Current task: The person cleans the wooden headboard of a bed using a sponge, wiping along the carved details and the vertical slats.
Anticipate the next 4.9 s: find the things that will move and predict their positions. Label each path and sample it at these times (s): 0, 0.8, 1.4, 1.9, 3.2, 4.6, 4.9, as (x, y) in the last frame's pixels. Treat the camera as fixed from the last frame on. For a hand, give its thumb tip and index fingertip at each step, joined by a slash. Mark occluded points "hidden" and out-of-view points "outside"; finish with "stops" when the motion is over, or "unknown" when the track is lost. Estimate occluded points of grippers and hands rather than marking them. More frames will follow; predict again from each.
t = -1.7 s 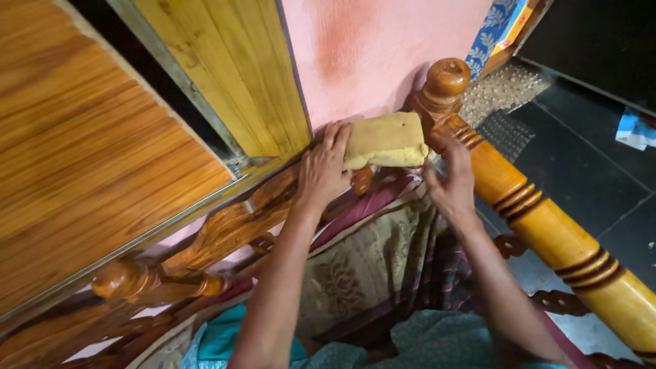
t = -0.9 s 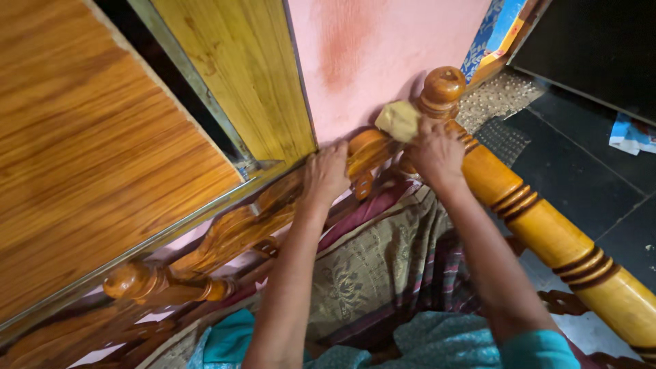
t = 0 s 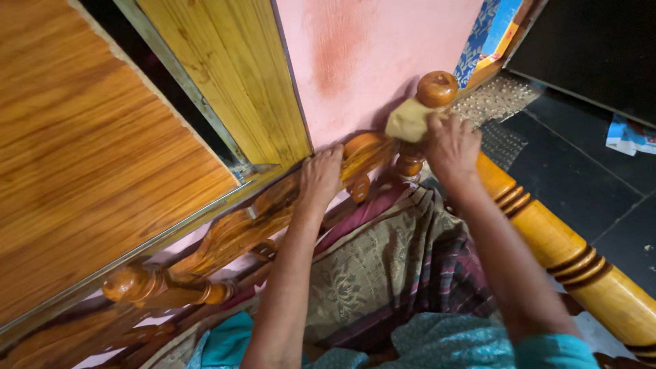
yellow sponge: (416, 122) (488, 101) (461, 133) (427, 150) (471, 131) (490, 135) (501, 127)
left hand: (344, 170)/(338, 146) (332, 162)/(338, 144) stops
right hand: (427, 143)/(433, 116) (498, 124)/(510, 96) (462, 161)/(460, 132) (442, 168)/(428, 141) (476, 157)/(479, 127) (497, 159)/(499, 149) (501, 143)/(507, 125)

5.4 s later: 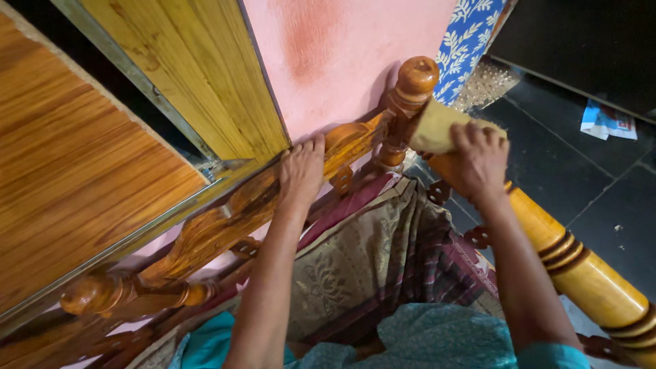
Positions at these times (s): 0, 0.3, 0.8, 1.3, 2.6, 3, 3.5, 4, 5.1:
yellow sponge: (452, 130) (422, 164) (424, 175) (456, 205) (409, 171) (391, 119) (382, 115) (405, 140) (387, 127)
left hand: (315, 155)/(318, 135) (314, 154)/(317, 136) (315, 155)/(319, 136) (318, 164)/(318, 138) (315, 157)/(318, 135) (317, 157)/(318, 135) (315, 157)/(317, 138) (315, 155)/(319, 137) (320, 167)/(318, 140)
right hand: (443, 158)/(452, 127) (424, 182)/(412, 158) (409, 186)/(411, 160) (445, 218)/(442, 191) (407, 183)/(427, 177) (395, 141)/(409, 114) (392, 120)/(396, 115) (399, 145)/(409, 145) (383, 137)/(395, 113)

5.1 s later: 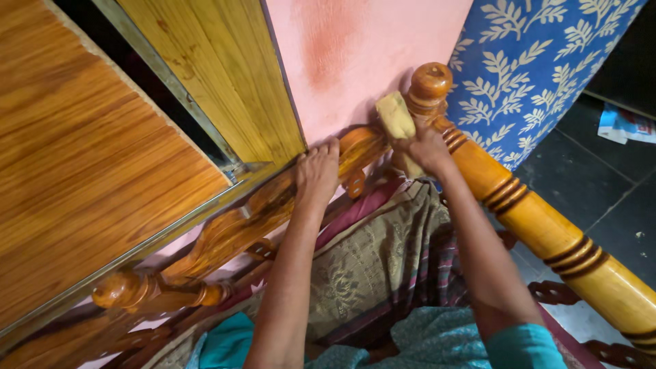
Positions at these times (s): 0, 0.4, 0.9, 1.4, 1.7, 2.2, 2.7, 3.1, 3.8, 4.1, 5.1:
yellow sponge: (400, 130) (391, 123) (376, 127) (379, 133) (372, 147) (356, 145) (362, 144) (358, 150) (360, 159) (360, 148) (355, 154)
left hand: (333, 170)/(331, 143) (335, 173)/(332, 141) (327, 162)/(331, 138) (331, 165)/(321, 122) (326, 162)/(324, 124) (323, 157)/(327, 118) (324, 154)/(328, 117) (320, 154)/(321, 133) (320, 153)/(326, 136) (319, 158)/(324, 132) (318, 157)/(324, 129)
right hand: (395, 140)/(407, 116) (401, 140)/(403, 116) (390, 140)/(387, 119) (376, 149)/(369, 119) (352, 161)/(356, 126) (345, 159)/(356, 136) (335, 146)/(340, 119) (340, 151)/(335, 138) (349, 168)/(344, 152) (343, 149)/(336, 132) (340, 160)/(345, 136)

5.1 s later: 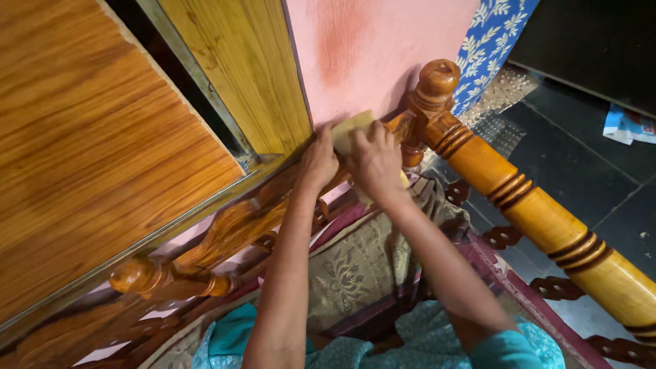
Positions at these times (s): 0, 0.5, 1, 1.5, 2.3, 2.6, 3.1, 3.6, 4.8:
yellow sponge: (365, 149) (390, 135) (387, 156) (335, 194) (347, 201) (362, 199) (354, 191) (362, 197) (366, 203)
left hand: (326, 153)/(332, 125) (329, 156)/(335, 123) (338, 152)/(344, 137) (334, 156)/(343, 136) (337, 155)/(343, 137) (335, 157)/(343, 136) (334, 154)/(344, 133) stops
right hand: (349, 155)/(355, 130) (381, 126)/(389, 118) (373, 159)/(408, 136) (330, 193)/(344, 186) (341, 194)/(364, 184) (362, 189)/(380, 193) (360, 176)/(374, 180) (366, 183)/(363, 185) (352, 202)/(348, 181)

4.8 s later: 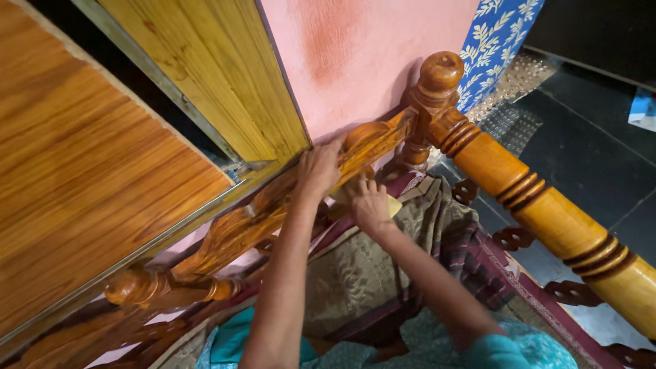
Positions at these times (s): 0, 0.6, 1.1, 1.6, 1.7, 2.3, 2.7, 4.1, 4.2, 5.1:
yellow sponge: (367, 205) (366, 203) (452, 131) (412, 135) (437, 107) (490, 68) (489, 94) (488, 97) (486, 98) (470, 123)
right hand: (352, 204)/(348, 183) (361, 213)/(361, 208) (451, 140)/(459, 116) (405, 139)/(415, 114) (432, 110)/(447, 79) (471, 75)/(472, 62) (467, 99)/(475, 88) (463, 102)/(470, 81) (462, 101)/(470, 85) (472, 122)/(462, 109)

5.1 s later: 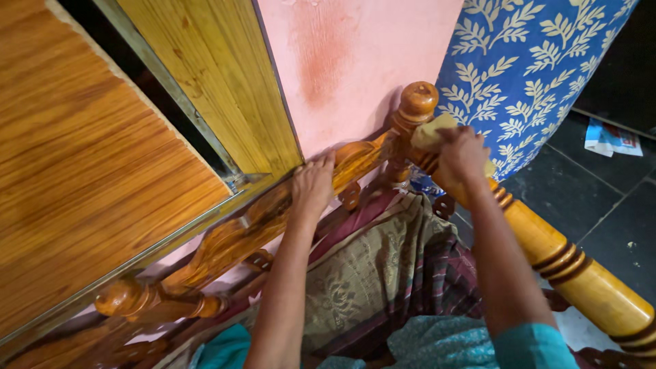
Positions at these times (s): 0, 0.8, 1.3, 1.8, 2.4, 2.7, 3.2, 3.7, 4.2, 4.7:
yellow sponge: (448, 141) (480, 155) (484, 160) (491, 172) (550, 220) (594, 253) outside outside (541, 219) (510, 176)
right hand: (449, 141)/(441, 129) (453, 138)/(470, 141) (477, 153)/(482, 151) (484, 164)/(488, 164) (542, 206)/(546, 206) (587, 238)/(593, 239) (615, 271)/(621, 274) (605, 273)/(611, 277) (535, 209)/(535, 210) (490, 176)/(507, 162)

